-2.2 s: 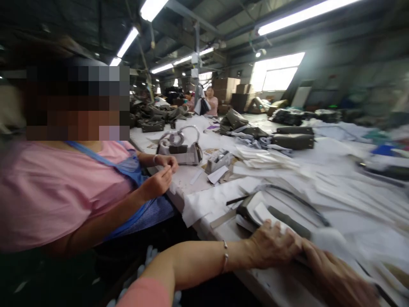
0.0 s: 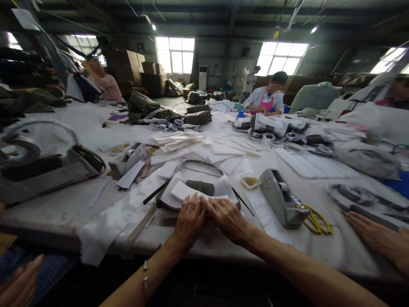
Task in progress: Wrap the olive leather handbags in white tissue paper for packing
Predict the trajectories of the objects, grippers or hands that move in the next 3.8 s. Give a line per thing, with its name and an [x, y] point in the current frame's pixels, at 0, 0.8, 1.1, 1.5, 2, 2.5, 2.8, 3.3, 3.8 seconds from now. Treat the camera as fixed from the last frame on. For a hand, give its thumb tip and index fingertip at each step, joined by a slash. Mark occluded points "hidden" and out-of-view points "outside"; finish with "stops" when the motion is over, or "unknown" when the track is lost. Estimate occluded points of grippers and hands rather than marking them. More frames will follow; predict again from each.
long white tissue strip: [263, 211] [263, 211] [263, 211] [258, 204] [259, 200] [257, 211] [257, 220] [223, 259] [197, 205]
right hand: [214, 210]/[201, 198] [250, 188]/[248, 185] [248, 180]/[247, 181] [242, 165]/[246, 165] [248, 173]/[249, 174] [254, 201]/[253, 204] [255, 205]/[257, 207] [224, 226]/[228, 232] [219, 189]/[215, 180]

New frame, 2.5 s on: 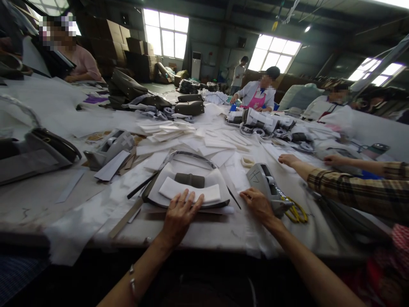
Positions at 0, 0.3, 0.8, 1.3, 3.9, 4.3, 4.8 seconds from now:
olive handbag with white padding: [189, 186] [188, 187] [188, 187] [187, 187] [180, 183] [182, 185] [182, 187]
long white tissue strip: [248, 205] [250, 215] [218, 260] [191, 204] [204, 186] [207, 216] [204, 204]
left hand: [192, 206]/[203, 196] [193, 206]/[203, 198] [195, 208]/[202, 198] [194, 207]/[203, 196] [180, 198]/[192, 187] [187, 205]/[198, 196] [194, 210]/[198, 199]
right hand: [242, 194]/[241, 196] [244, 197]/[245, 200] [214, 221]/[218, 226] [210, 182]/[206, 174] [202, 216]/[205, 215] [210, 245]/[214, 251] [203, 203]/[201, 203]

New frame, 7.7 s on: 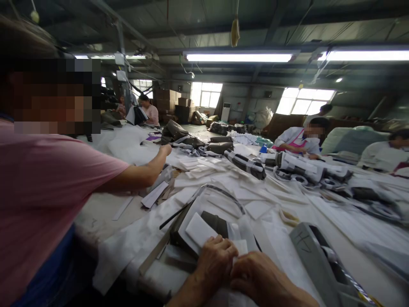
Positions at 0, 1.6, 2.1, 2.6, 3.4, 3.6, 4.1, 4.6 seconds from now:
olive handbag with white padding: [214, 232] [209, 202] [213, 232] [212, 227] [216, 230] stops
long white tissue strip: [239, 239] hidden [238, 242] [238, 242] [250, 263] [251, 260] [249, 245] [246, 255]
left hand: [236, 257]/[235, 256] [224, 214]/[222, 206] [238, 264]/[235, 259] [242, 279]/[241, 260] [238, 267]/[241, 255] [238, 266]/[240, 255] [238, 267]/[241, 258] [239, 267]/[242, 258]

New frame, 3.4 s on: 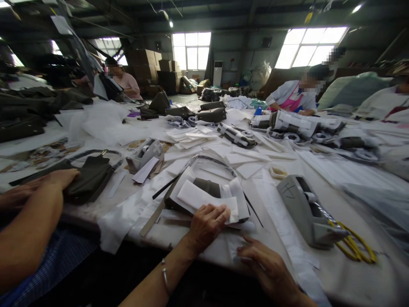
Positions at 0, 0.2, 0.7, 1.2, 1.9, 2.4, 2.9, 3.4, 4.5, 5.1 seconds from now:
long white tissue strip: [233, 222] [234, 219] [229, 209] [233, 211] [230, 221] [225, 241] [222, 216] [227, 199] [231, 205] [233, 207]
left hand: [227, 221]/[230, 211] [227, 220]/[229, 211] [227, 220]/[230, 213] [228, 220]/[231, 213] [228, 221]/[230, 218] [229, 221]/[230, 219] [225, 224]/[226, 222] [227, 210]/[224, 218] [237, 229]/[233, 214] [235, 224]/[232, 215]
right hand: [246, 258]/[240, 261] [248, 274]/[243, 277] [229, 258]/[228, 264] [227, 194]/[226, 194] [247, 272]/[230, 257] [234, 252]/[221, 251] [232, 218]/[220, 215] [226, 199]/[229, 207] [228, 194]/[231, 194] [344, 207]/[345, 208]

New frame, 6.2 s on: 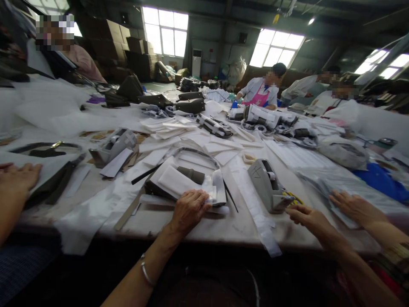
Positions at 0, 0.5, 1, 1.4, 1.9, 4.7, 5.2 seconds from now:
olive handbag with white padding: [187, 182] [186, 182] [186, 182] [185, 182] [189, 185] [183, 185] [180, 189]
left hand: [211, 204]/[209, 197] [211, 205]/[209, 198] [212, 205]/[209, 197] [212, 205]/[209, 197] [214, 209]/[209, 198] [168, 206]/[173, 200] [169, 213]/[171, 202]
right hand: [283, 207]/[284, 212] [207, 188]/[206, 186] [206, 178]/[205, 171] [206, 174]/[205, 175] [205, 178]/[205, 180] unknown

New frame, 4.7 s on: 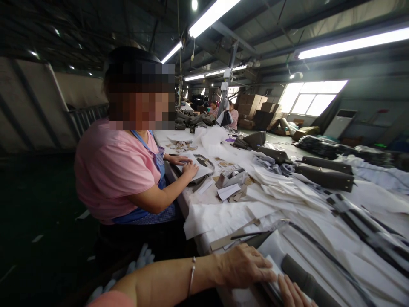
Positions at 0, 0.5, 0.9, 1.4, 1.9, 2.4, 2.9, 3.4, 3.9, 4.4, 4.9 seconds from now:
olive handbag with white padding: [297, 277] [296, 281] [305, 289] [313, 305] [309, 291] [314, 292] [314, 289] [317, 290] [315, 290] [311, 275] [310, 273]
long white tissue strip: hidden hidden hidden outside outside outside outside outside outside outside [366, 301]
left hand: [266, 280]/[272, 279] [270, 294]/[275, 281] [273, 286]/[276, 278] [280, 290]/[289, 281] [273, 285]/[279, 281] [275, 285]/[283, 282] [274, 281]/[285, 281] [274, 281]/[285, 280] [273, 280]/[284, 279] [260, 266]/[274, 261] [257, 264]/[271, 254]

